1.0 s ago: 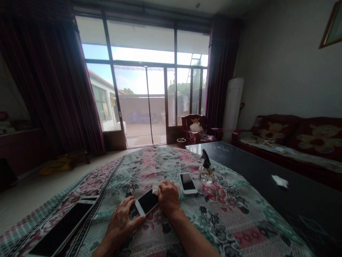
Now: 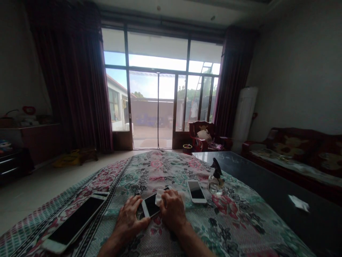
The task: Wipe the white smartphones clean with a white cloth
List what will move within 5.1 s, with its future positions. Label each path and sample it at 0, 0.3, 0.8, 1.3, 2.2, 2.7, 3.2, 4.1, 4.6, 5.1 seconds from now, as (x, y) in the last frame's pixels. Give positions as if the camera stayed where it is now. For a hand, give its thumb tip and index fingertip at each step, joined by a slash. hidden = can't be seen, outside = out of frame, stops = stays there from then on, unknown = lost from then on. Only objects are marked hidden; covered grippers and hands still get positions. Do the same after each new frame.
small white cloth: (159, 197) (159, 195) (168, 190) (167, 195) (170, 192) (160, 202) (172, 193) (162, 196) (165, 194) (160, 197)
right hand: (164, 200)/(161, 201) (162, 199)/(160, 200) (173, 193)/(170, 194) (171, 196)/(168, 197) (175, 195)/(171, 196) (165, 204)/(162, 206) (177, 196)/(174, 196) (166, 198)/(162, 199) (169, 196)/(164, 196) (163, 200)/(159, 200)

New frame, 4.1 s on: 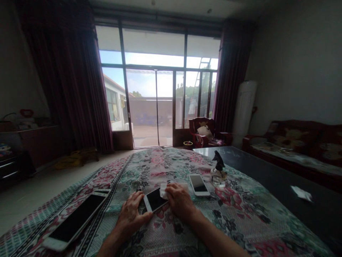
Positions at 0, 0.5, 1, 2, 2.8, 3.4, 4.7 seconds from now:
white smartphone: (160, 198) (159, 197) (159, 198) (163, 200) (162, 206) (162, 207) (158, 202)
left hand: (147, 212)/(144, 196) (147, 214)/(145, 196) (144, 215)/(145, 197) (151, 211)/(152, 205) (154, 218)/(157, 217) (154, 223)/(154, 189) (151, 219)/(152, 196)
right hand: (168, 193)/(164, 193) (171, 190)/(166, 191) (165, 194)/(161, 195) (165, 199)/(162, 200) (168, 195)/(162, 197) (177, 191)/(169, 188) (164, 194)/(161, 194)

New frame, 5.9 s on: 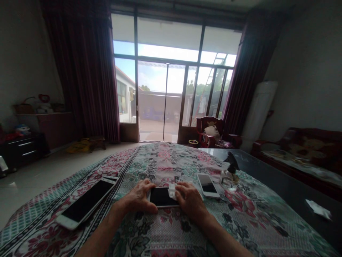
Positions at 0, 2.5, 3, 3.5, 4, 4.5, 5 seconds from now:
small white cloth: (173, 191) (174, 192) (174, 195) (174, 184) (174, 191) (168, 190) (161, 192)
right hand: (177, 191)/(173, 189) (178, 192)/(175, 192) (178, 196)/(174, 195) (177, 183)/(173, 185) (179, 190)/(178, 193) (171, 187)/(169, 190) (165, 192)/(162, 194)

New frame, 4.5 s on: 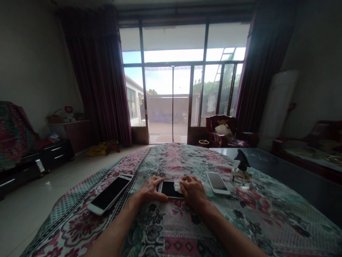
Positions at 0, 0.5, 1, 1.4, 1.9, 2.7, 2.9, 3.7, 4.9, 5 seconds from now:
small white cloth: (178, 187) (172, 188) (178, 185) (177, 183) (171, 187) (186, 179) (187, 177) (189, 183) (191, 188) (190, 186)
left hand: (167, 200)/(165, 180) (164, 201)/(165, 180) (163, 200)/(164, 182) (165, 199)/(165, 182) (169, 198)/(168, 185) (166, 195)/(165, 180) (164, 195)/(164, 179) stops
right hand: (181, 184)/(179, 187) (176, 188)/(173, 190) (182, 185)/(180, 189) (181, 185)/(179, 185) (174, 189)/(173, 189) (190, 179)/(187, 179) (191, 178)/(188, 178) (193, 187)/(192, 188) stops

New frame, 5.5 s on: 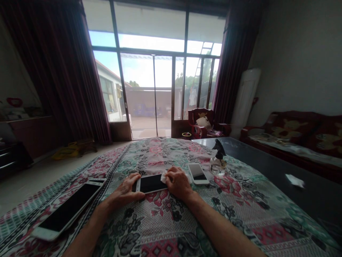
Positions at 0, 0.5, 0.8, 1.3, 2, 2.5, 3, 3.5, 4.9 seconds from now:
small white cloth: (164, 178) (166, 175) (167, 175) (155, 184) (161, 177) (160, 180) (157, 183) (161, 182) (164, 178)
right hand: (167, 177)/(165, 179) (169, 174)/(167, 177) (169, 175)/(167, 177) (156, 186)/(156, 186) (163, 181)/(160, 178) (163, 183)/(162, 185) (158, 186)/(159, 188) (162, 184)/(164, 185) (166, 179)/(166, 181)

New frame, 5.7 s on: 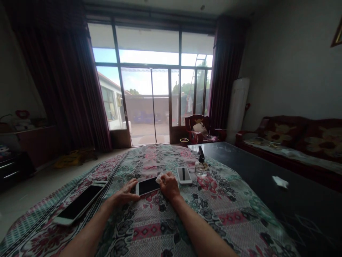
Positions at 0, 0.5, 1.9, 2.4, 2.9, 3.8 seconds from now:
small white cloth: (159, 179) (160, 187) (151, 183) (156, 180) (147, 183) (140, 187)
right hand: (162, 180)/(161, 180) (163, 188)/(162, 189) (152, 183)/(152, 185) (158, 181)/(157, 182) (148, 184)/(148, 185) (141, 188)/(139, 188)

